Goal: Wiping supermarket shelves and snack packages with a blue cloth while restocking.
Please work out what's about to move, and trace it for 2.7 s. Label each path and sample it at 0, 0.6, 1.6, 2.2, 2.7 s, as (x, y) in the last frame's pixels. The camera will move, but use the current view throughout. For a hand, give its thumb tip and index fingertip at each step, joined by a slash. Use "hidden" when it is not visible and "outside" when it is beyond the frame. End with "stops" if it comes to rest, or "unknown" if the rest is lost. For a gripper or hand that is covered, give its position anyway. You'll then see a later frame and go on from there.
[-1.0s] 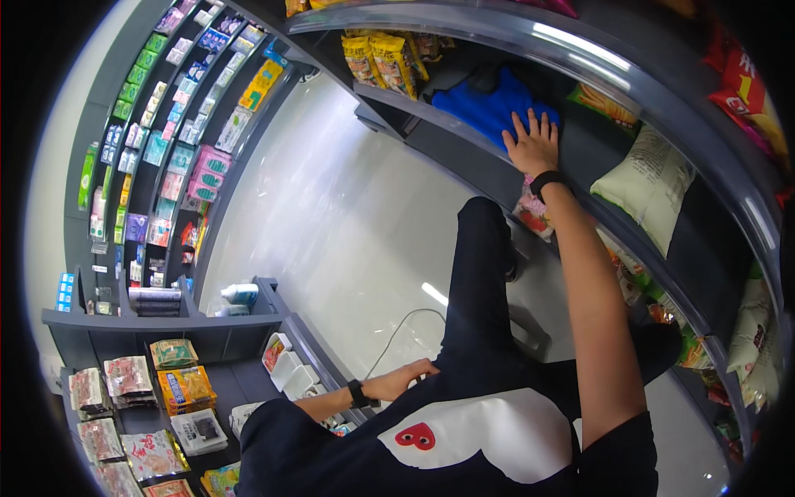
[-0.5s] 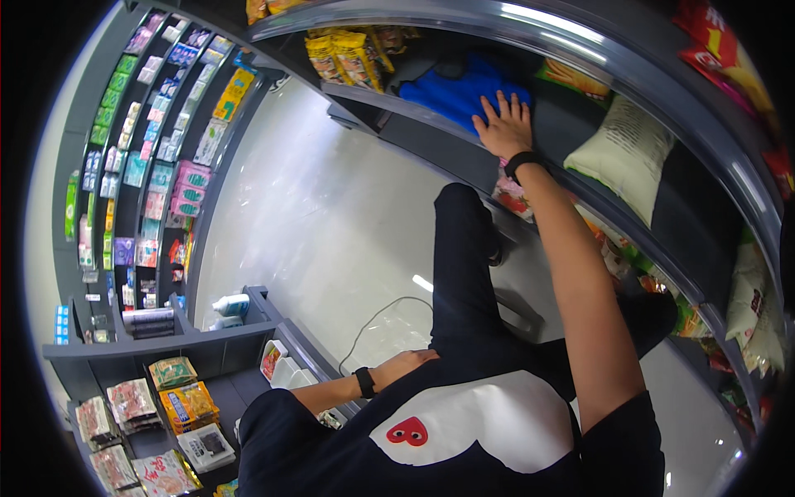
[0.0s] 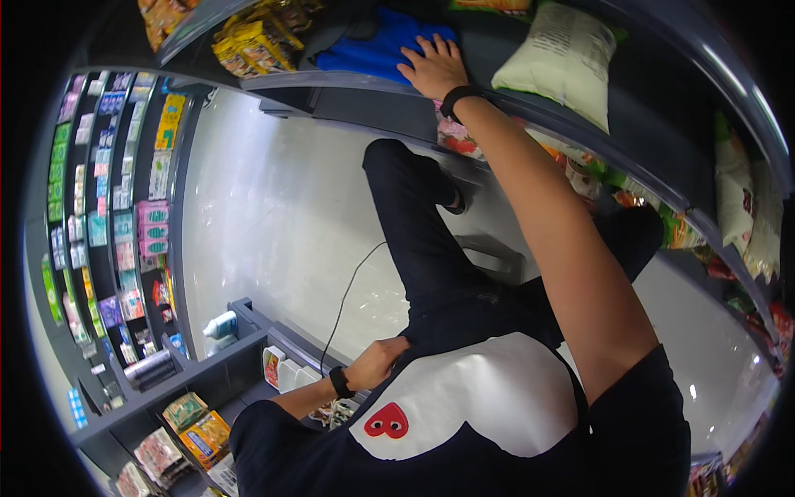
blue cloth: (379, 50) (391, 96) (547, 198) (556, 194) (574, 198)
large pale green rice cracker bag: (562, 62) (562, 62) outside outside (606, 34)
left hand: (406, 368)/(414, 355) (382, 140)/(372, 114) outside outside (584, 23)/outside
right hand: (403, 66)/(407, 47) (456, 71)/(457, 73) (559, 186)/(556, 189) (576, 184)/(569, 184) (591, 188)/(582, 187)

